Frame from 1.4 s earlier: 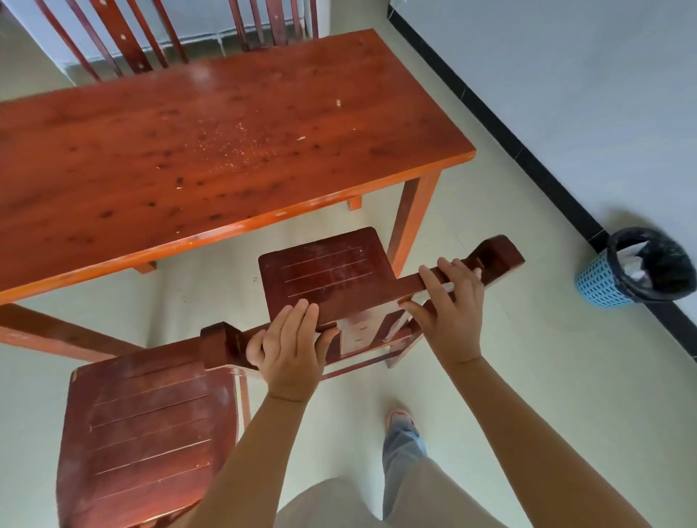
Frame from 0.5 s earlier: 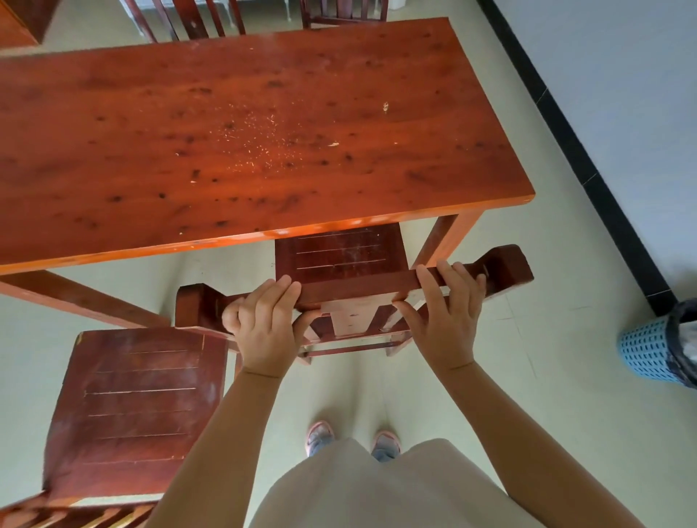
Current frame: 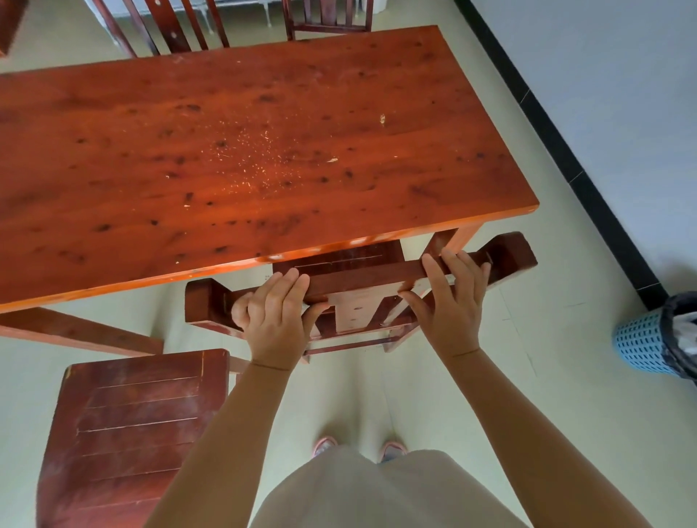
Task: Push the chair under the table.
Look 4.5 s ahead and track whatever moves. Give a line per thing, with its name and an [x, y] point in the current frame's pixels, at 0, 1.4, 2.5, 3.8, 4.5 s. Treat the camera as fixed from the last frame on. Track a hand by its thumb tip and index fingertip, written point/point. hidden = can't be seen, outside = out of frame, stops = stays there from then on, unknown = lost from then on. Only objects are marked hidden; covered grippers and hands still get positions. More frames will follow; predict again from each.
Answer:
red-brown wooden chair: [351, 296] [297, 330] stops
red-brown wooden chair: [131, 435] [131, 435] [131, 435] [134, 468] [143, 436]
left hand: [323, 294]/[296, 273] outside/[282, 491] outside outside outside
right hand: [409, 275]/[427, 255] [359, 472]/[362, 424] outside outside outside

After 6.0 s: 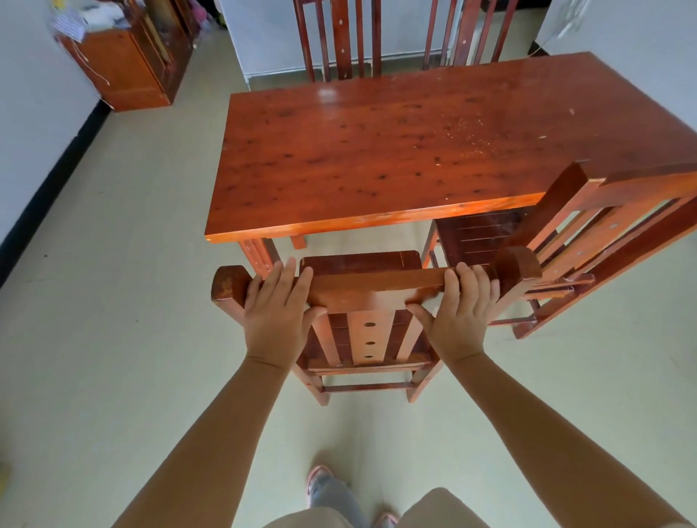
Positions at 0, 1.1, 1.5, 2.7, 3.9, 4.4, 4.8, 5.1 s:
red-brown wooden chair: [367, 316] [361, 249] [367, 248] [377, 295] stops
left hand: [316, 309]/[301, 276] [327, 227]/[311, 208] [330, 241]/[318, 212] [327, 292]/[314, 275] [32, 288]/[52, 297] [37, 184]/[41, 187] [81, 122]/[90, 120] [130, 85]/[137, 83]
right hand: [414, 286]/[452, 266] [398, 212]/[431, 201] [405, 211]/[437, 198] [365, 249]/[367, 236] [122, 260]/[127, 251] [76, 164]/[93, 167] [132, 127]/[142, 126] [167, 86]/[175, 86]

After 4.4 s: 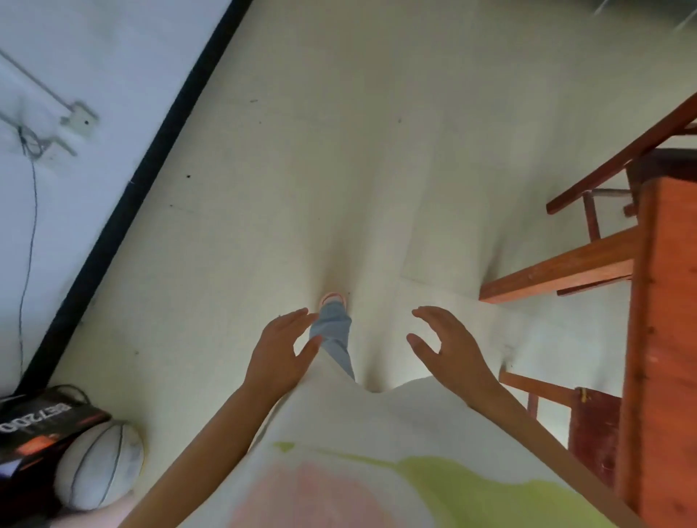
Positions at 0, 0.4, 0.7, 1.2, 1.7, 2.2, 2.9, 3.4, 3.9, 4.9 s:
dark red wooden chair: [643, 174] [643, 174] [643, 174] [643, 174] [643, 174] [643, 174] outside outside outside outside
left hand: [325, 333]/[315, 313] [377, 154]/[384, 143] [457, 65]/[463, 57] outside outside outside outside outside outside outside
right hand: [405, 333]/[409, 311] [469, 209]/[480, 202] [531, 99]/[540, 97] outside outside outside outside outside outside outside

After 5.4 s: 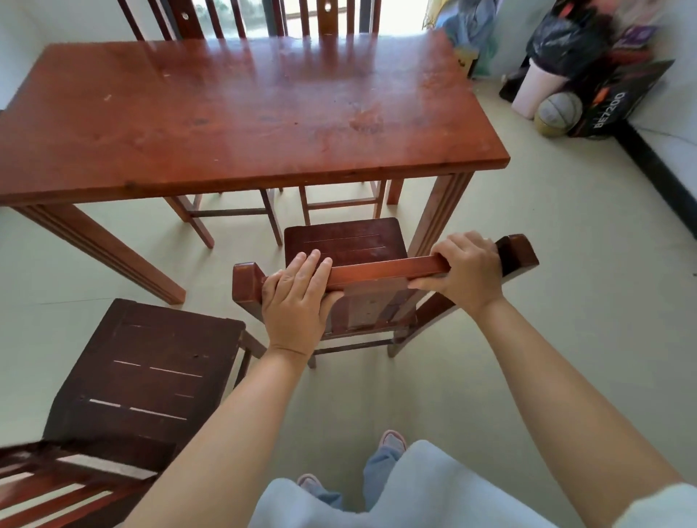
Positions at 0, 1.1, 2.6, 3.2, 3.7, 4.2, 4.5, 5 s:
dark red wooden chair: [359, 283] [366, 241] [304, 276] stops
left hand: [340, 277]/[324, 258] [356, 197]/[334, 182] [274, 337]/[248, 331] outside outside outside outside outside
right hand: [408, 279]/[438, 260] [423, 211]/[447, 177] [323, 280]/[316, 259] outside outside outside outside outside

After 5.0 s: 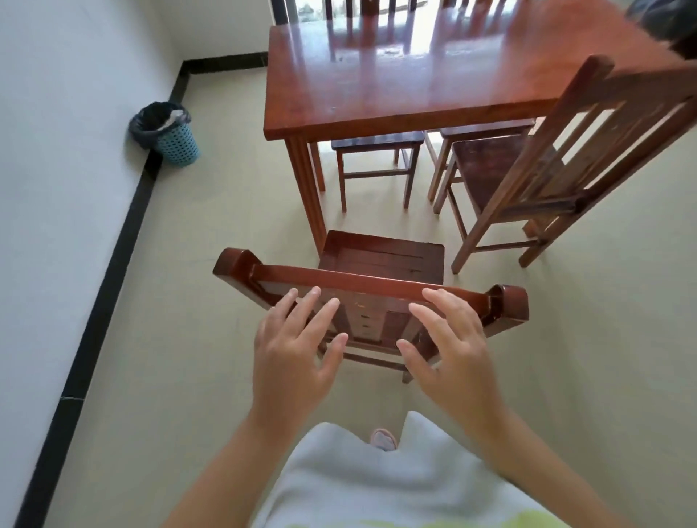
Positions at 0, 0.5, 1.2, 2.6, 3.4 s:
dark brown wooden chair: [372, 299] [375, 295] [403, 246] [404, 197] [409, 190]
left hand: [338, 329]/[330, 299] [332, 269]/[330, 252] [391, 155]/[383, 151] [413, 103]/[399, 95] [402, 97]/[395, 93]
right hand: [401, 334]/[412, 305] [405, 281]/[429, 273] [451, 159]/[476, 152] [449, 109]/[473, 91] [441, 111]/[466, 80]

